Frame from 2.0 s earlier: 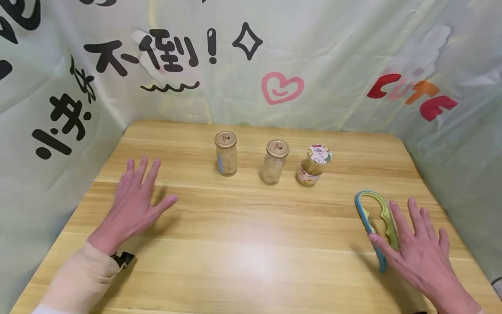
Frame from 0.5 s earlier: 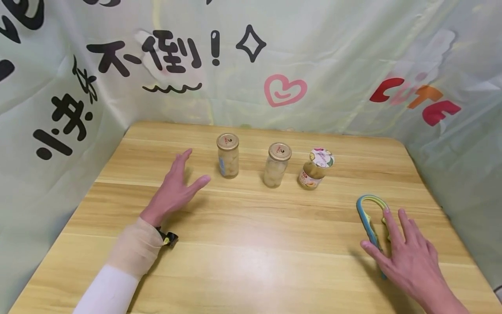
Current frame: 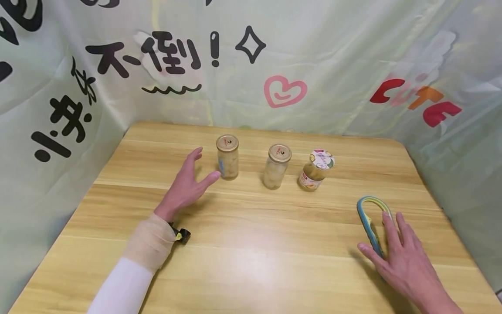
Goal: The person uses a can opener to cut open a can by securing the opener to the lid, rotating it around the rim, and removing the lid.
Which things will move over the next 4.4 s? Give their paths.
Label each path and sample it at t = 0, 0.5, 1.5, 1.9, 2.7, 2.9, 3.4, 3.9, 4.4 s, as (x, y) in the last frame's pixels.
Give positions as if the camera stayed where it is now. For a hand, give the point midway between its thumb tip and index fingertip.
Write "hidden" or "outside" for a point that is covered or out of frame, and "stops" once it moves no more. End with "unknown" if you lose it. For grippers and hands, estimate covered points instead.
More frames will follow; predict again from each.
blue and green jar opener: (376, 226) (376, 226) (376, 226) (376, 229) (374, 228) (372, 227) (381, 215) (378, 204) (365, 185)
left hand: (212, 159) (222, 155) (233, 149) (238, 150) stops
right hand: (381, 231) (385, 230) (389, 227) (387, 234) (383, 237) (384, 229) (396, 220) (386, 215) (376, 194)

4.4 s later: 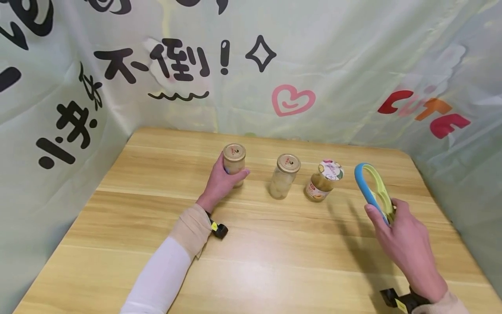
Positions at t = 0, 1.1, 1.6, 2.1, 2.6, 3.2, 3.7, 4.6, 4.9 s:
blue and green jar opener: (377, 197) (329, 178) (313, 173) (296, 169) (266, 170) (248, 163) (245, 163) stops
right hand: (387, 205) (339, 186) (322, 178) (306, 178) (276, 176) (260, 171) (255, 174) stops

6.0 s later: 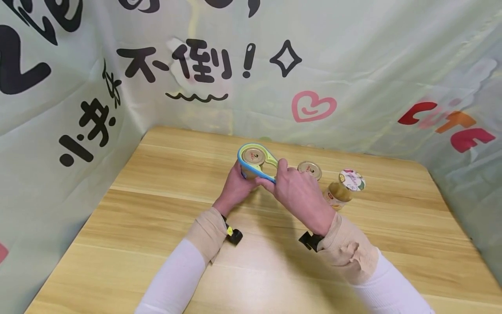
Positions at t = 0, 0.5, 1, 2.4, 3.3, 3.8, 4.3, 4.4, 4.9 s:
left hand: (263, 166) (263, 166) (264, 167) (264, 173) (265, 176) stops
right hand: (276, 181) (276, 181) (276, 181) (278, 183) (281, 182) (282, 183) (283, 183) (283, 182) (286, 180)

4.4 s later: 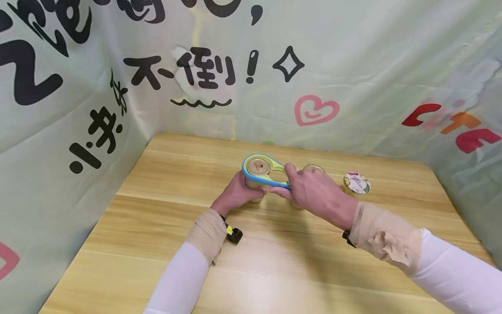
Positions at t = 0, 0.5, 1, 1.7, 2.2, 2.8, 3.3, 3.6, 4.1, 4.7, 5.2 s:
blue and green jar opener: (275, 174) (276, 172) (278, 169) (293, 159) (304, 191) (290, 238) (285, 247) (283, 246) (277, 248) stops
gold metal jar lid: (259, 167) (259, 167) (260, 165) (276, 149) (290, 183) (274, 226) (269, 230) (269, 226) (266, 229) (272, 229) (272, 229)
right hand: (288, 186) (291, 184) (293, 179) (309, 177) (321, 215) (303, 254) (296, 257) (293, 256) (289, 254) stops

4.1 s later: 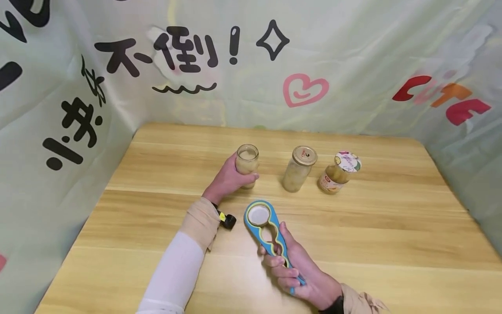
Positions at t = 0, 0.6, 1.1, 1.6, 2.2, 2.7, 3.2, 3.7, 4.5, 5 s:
blue and green jar opener: (268, 234) (269, 234) (269, 233) (279, 230) (307, 223) (330, 216) (340, 213) (351, 209) (359, 197) (352, 181)
gold metal jar lid: (259, 215) (269, 218) stops
left hand: (261, 165) (261, 164) (259, 162) (259, 160) (260, 159) (251, 155) (229, 131) (282, 161) (303, 163) (309, 159)
right hand: (281, 239) (281, 237) (282, 237) (289, 238) (316, 231) (339, 225) (348, 222) (360, 219) (366, 209) (359, 192)

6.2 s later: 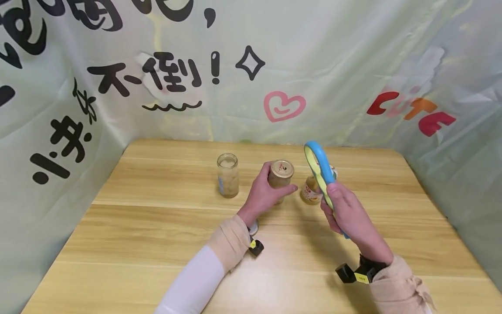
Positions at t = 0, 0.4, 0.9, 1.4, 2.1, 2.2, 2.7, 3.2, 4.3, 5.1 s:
blue and green jar opener: (323, 177) (321, 176) (317, 178) (315, 183) (304, 187) (301, 187) (297, 185) stops
right hand: (330, 191) (327, 190) (324, 191) (323, 193) (313, 193) (310, 194) (309, 189) (307, 195) stops

